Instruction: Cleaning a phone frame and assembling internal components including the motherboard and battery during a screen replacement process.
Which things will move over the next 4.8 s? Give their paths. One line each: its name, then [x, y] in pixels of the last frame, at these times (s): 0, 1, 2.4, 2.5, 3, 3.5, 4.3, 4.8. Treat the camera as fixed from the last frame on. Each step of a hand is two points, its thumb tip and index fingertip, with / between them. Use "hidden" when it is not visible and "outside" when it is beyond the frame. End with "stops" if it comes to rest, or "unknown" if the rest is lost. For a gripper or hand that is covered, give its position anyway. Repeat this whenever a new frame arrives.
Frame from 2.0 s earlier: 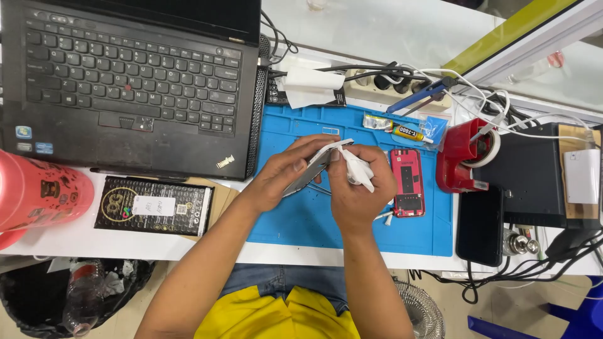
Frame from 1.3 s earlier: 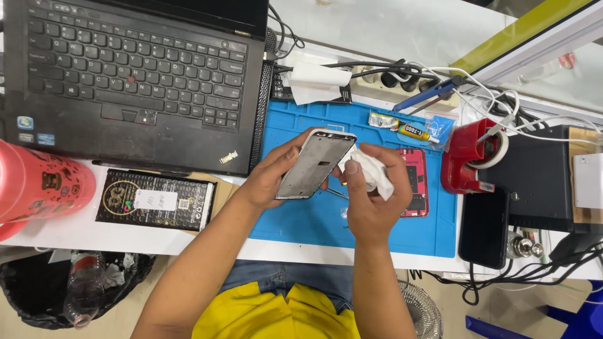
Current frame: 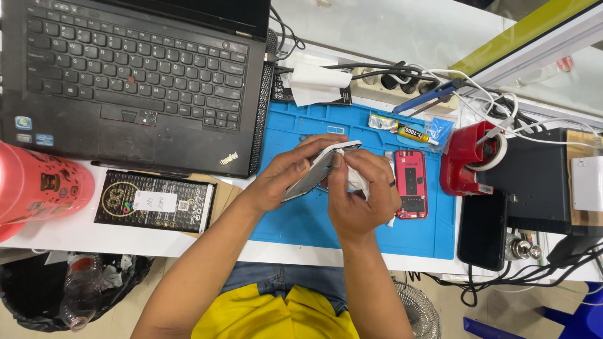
white and silver phone frame: [318, 169] [319, 170] [315, 171] [315, 169] [314, 171] [313, 170] [313, 181] [313, 185]
crumpled white tissue: [359, 180] [362, 183] [363, 177] [369, 180] [363, 180] [360, 183] [367, 175] [372, 171]
left hand: [309, 160]/[339, 141] [309, 163]/[340, 143] [299, 160]/[328, 137] [300, 162]/[330, 139] [298, 161]/[329, 139] [298, 161]/[328, 138] [303, 165]/[336, 150] [304, 168]/[335, 153]
right hand: [342, 153]/[346, 157] [345, 156]/[350, 159] [353, 151]/[352, 152] [358, 155]/[358, 155] [349, 154]/[351, 156] [343, 155]/[344, 162] [353, 159]/[333, 149] [346, 154]/[335, 152]

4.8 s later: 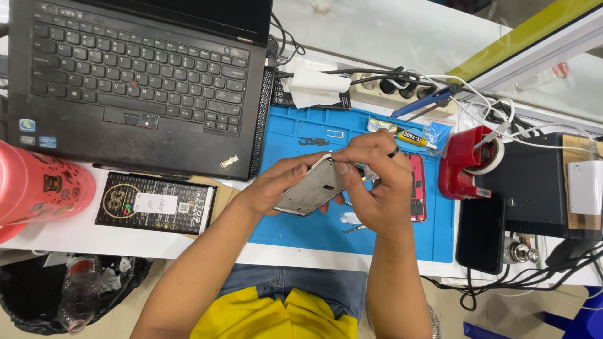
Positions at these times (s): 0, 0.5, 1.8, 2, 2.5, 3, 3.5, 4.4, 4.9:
white and silver phone frame: [312, 186] [316, 186] [314, 167] [302, 154] [295, 146] [292, 140] [294, 139] [305, 159] [257, 110]
crumpled white tissue: [369, 173] hidden [377, 181] [370, 184] [353, 206] [336, 221] [327, 221] [427, 214] [427, 214]
black screen box with white label: [155, 203] [155, 203] [155, 203] [155, 203] [155, 203] [155, 203] [155, 203] [155, 203] [138, 201]
left hand: [303, 170]/[334, 155] [304, 172]/[335, 159] [298, 150]/[328, 127] [275, 131]/[315, 115] [265, 121]/[315, 120] [263, 122]/[305, 114] [268, 128]/[311, 117] [291, 164]/[316, 122] [224, 118]/[276, 51]
right hand: [344, 157]/[334, 154] [348, 161]/[338, 157] [360, 162]/[373, 162] [367, 177]/[369, 170] [355, 199]/[356, 196] [347, 220]/[343, 221] [341, 221]/[336, 223] [305, 238]/[297, 234] [223, 225]/[222, 212]

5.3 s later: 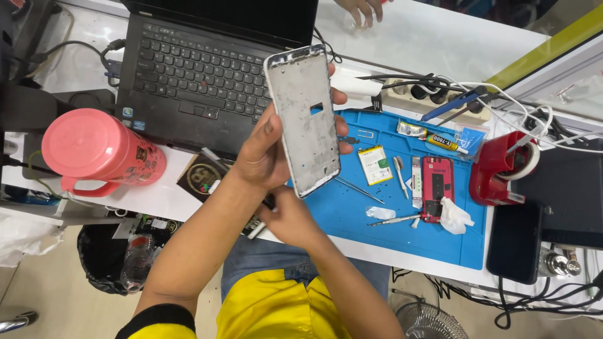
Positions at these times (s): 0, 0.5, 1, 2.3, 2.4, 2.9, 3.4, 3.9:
white and silver phone frame: [303, 120] [318, 212] [302, 224] [305, 225] [302, 226] [304, 219] [306, 215] [300, 222]
black screen box with white label: [217, 186] [392, 179] [360, 195] [371, 206] [363, 210] [363, 194] [356, 190] [359, 195]
left hand: [276, 122]/[330, 68] [297, 221]/[337, 181] [279, 237]/[325, 187] [272, 226]/[333, 192] [270, 226]/[330, 193] [276, 232]/[323, 182] [289, 232]/[323, 177] [282, 237]/[317, 186]
right hand: [256, 204]/[253, 197] [370, 195]/[399, 174] [430, 203]/[426, 192] [358, 219]/[375, 212] [360, 231]/[376, 220] [416, 211]/[430, 212] [413, 208]/[408, 192] [422, 202]/[419, 205]

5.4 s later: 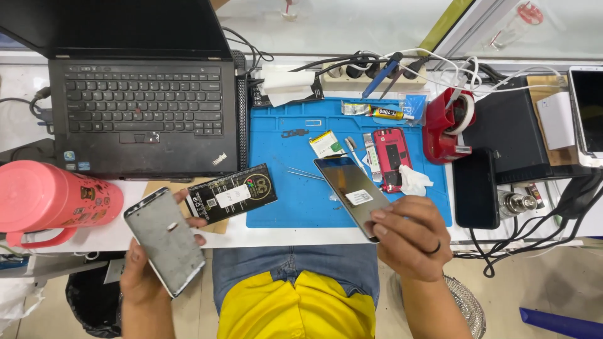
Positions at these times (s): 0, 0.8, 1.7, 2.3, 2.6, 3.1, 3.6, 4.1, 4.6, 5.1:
white and silver phone frame: [165, 242] [268, 214] [275, 189] [303, 161] [289, 158] [288, 160] [287, 158] [290, 156] [285, 143] [277, 146]
replacement phone screen: [357, 195] [336, 207] [396, 172] [394, 147] [361, 163] [350, 163] [319, 143] [301, 137] [291, 140] [281, 145]
left hand: [137, 250]/[173, 197] [234, 201]/[292, 173] [253, 179]/[292, 149] [295, 169]/[310, 129] [278, 171]/[291, 125] [284, 181]/[291, 125] [282, 174]/[297, 127] [284, 170]/[299, 133] [281, 161]/[297, 134] [269, 158]/[293, 130]
right hand: [369, 222]/[379, 227] [348, 261]/[371, 228] [448, 179]/[405, 132] [421, 151]/[400, 103] [352, 189]/[382, 122] [335, 193]/[367, 124] [293, 166]/[326, 108] [278, 159]/[311, 102] [263, 152]/[289, 114] [270, 144]/[278, 121]

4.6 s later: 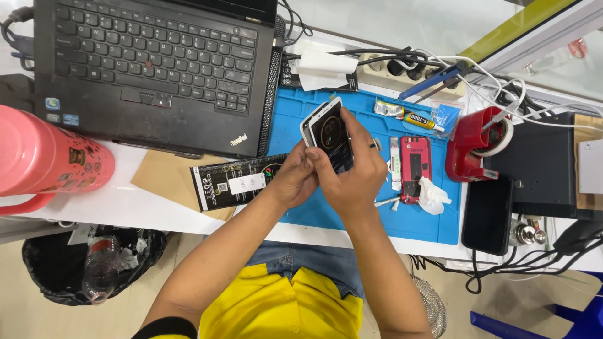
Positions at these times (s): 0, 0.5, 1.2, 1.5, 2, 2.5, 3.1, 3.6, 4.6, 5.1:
white and silver phone frame: [325, 139] [322, 143] [318, 163] [327, 197] [324, 148] [332, 146] [338, 150] stops
replacement phone screen: [332, 137] [326, 143] [319, 162] [328, 197] [328, 145] hidden hidden hidden hidden hidden
left hand: [312, 156]/[328, 128] [310, 156]/[333, 125] [298, 167]/[341, 139] [307, 197]/[362, 183] [327, 151]/[334, 121] [330, 155]/[338, 132] [334, 157]/[349, 140] [336, 162]/[354, 142] [333, 159]/[353, 139] [336, 161]/[352, 135]
right hand: [310, 149]/[347, 112] [322, 143]/[333, 118] [302, 205]/[320, 163] [356, 171]/[357, 161] [316, 180]/[335, 157] [335, 158]/[331, 156] [354, 149]/[385, 128] [342, 148]/[340, 147] [347, 152]/[334, 146] [348, 150]/[335, 147]

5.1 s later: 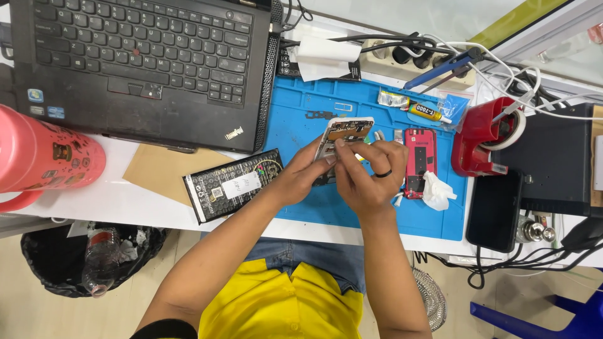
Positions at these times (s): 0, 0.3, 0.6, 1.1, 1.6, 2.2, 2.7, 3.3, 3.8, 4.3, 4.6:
left hand: [336, 156]/[353, 129] [333, 154]/[351, 128] [333, 152]/[353, 135] [335, 155]/[357, 136] [331, 147]/[352, 128] stops
right hand: [348, 146]/[335, 142] [357, 150]/[331, 144] [354, 152]/[377, 129] [344, 150]/[355, 125] [347, 146]/[362, 136] [340, 150]/[333, 156] [346, 145]/[333, 142] [346, 149]/[327, 140] stops

